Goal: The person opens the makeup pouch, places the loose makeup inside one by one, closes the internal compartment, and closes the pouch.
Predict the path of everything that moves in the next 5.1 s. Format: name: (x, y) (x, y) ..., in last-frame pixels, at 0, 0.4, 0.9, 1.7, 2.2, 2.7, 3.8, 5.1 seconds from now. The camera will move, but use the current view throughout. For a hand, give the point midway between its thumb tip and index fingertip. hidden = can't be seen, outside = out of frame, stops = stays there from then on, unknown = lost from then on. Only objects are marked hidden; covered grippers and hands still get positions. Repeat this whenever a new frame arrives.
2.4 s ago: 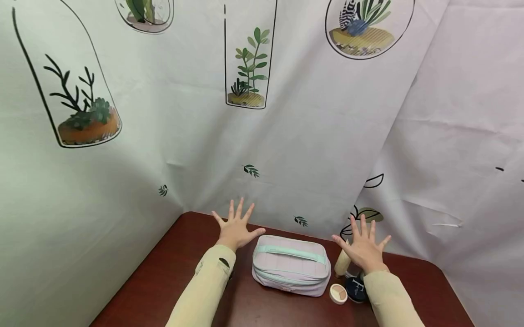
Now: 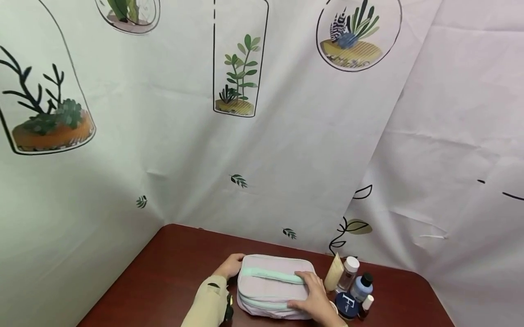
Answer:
right hand: (287, 292) (288, 292) (288, 291) (288, 287) (286, 283) (282, 286) (296, 323) (276, 316)

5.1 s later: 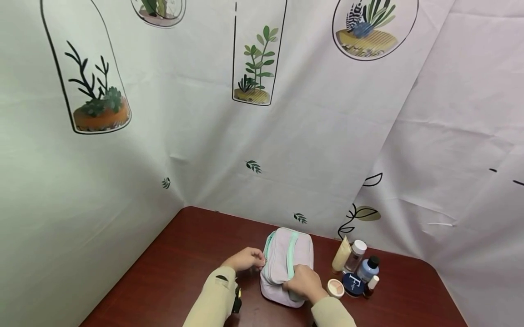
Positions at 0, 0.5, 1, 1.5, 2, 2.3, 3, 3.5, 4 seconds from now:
lilac makeup pouch with mint lining: (287, 265) (287, 263) (286, 263) (283, 260) (284, 257) stops
left hand: (260, 269) (259, 285) (257, 283) (255, 281) (256, 279) (255, 281) (263, 284) (274, 284) (261, 278)
right hand: (286, 289) (288, 288) (300, 282) (296, 278) (285, 276) (289, 272) (288, 266) (286, 268) (290, 269)

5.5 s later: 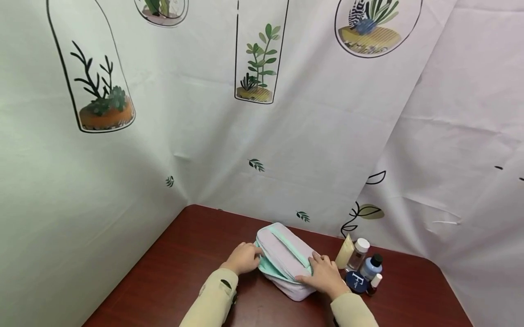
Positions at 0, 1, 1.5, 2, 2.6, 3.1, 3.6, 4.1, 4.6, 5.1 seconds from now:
lilac makeup pouch with mint lining: (288, 261) (282, 270) (285, 263) (286, 260) (287, 263) stops
left hand: (257, 261) (242, 246) (248, 237) (250, 237) (254, 233) (256, 231) stops
right hand: (300, 272) (309, 261) (320, 243) (321, 245) (320, 249) (320, 250) (328, 253) (370, 257) (378, 283) (381, 276)

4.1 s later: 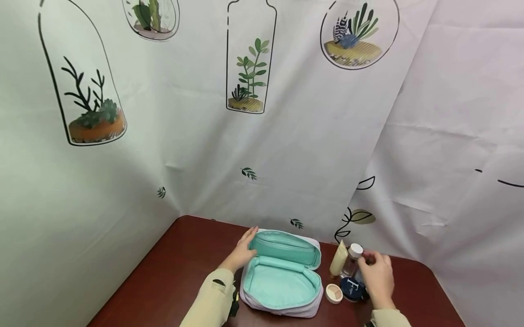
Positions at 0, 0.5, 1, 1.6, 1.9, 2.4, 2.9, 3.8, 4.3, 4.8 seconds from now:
dark red nail polish bottle with white cap: (369, 288) (370, 287) (373, 284) (364, 245) (342, 236) (303, 236) (288, 239) (282, 242) (275, 243) (266, 245)
left hand: (252, 242) (252, 242) (252, 242) (252, 242) (252, 242) (253, 242) (256, 244) (259, 254) (254, 246) (255, 244)
right hand: (362, 261) (371, 286) (374, 280) (365, 241) (342, 232) (299, 229) (286, 240) (281, 243) (275, 245) (265, 247)

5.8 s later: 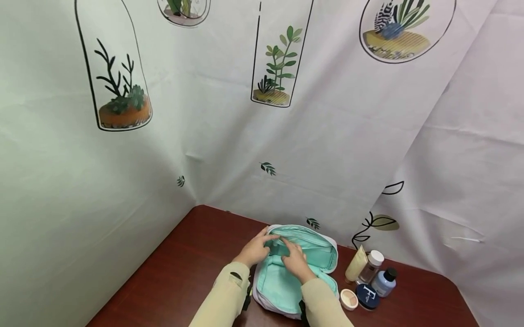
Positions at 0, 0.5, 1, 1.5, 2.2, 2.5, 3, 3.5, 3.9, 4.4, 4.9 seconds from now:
round navy compact with letter F: (368, 296) (368, 296) (368, 296) (368, 295) (373, 265) (345, 247) (305, 237) (296, 241) (294, 243) (291, 246) (291, 247)
right hand: (279, 250) (320, 263) (368, 297) (370, 300) (370, 268) (341, 248) (307, 238) (293, 242) (292, 243) (291, 251) (293, 253)

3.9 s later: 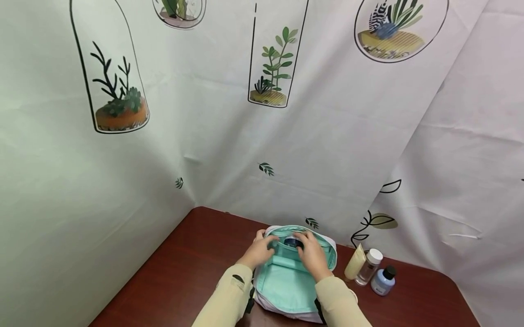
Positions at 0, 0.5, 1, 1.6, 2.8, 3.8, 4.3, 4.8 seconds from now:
small round cream concealer pot: (354, 297) (354, 297) (354, 297) (354, 297) (349, 290) (314, 241) (310, 246) hidden
right hand: (291, 243) (290, 252) (293, 253) (328, 274) (344, 295) (312, 244) (309, 250) (312, 257)

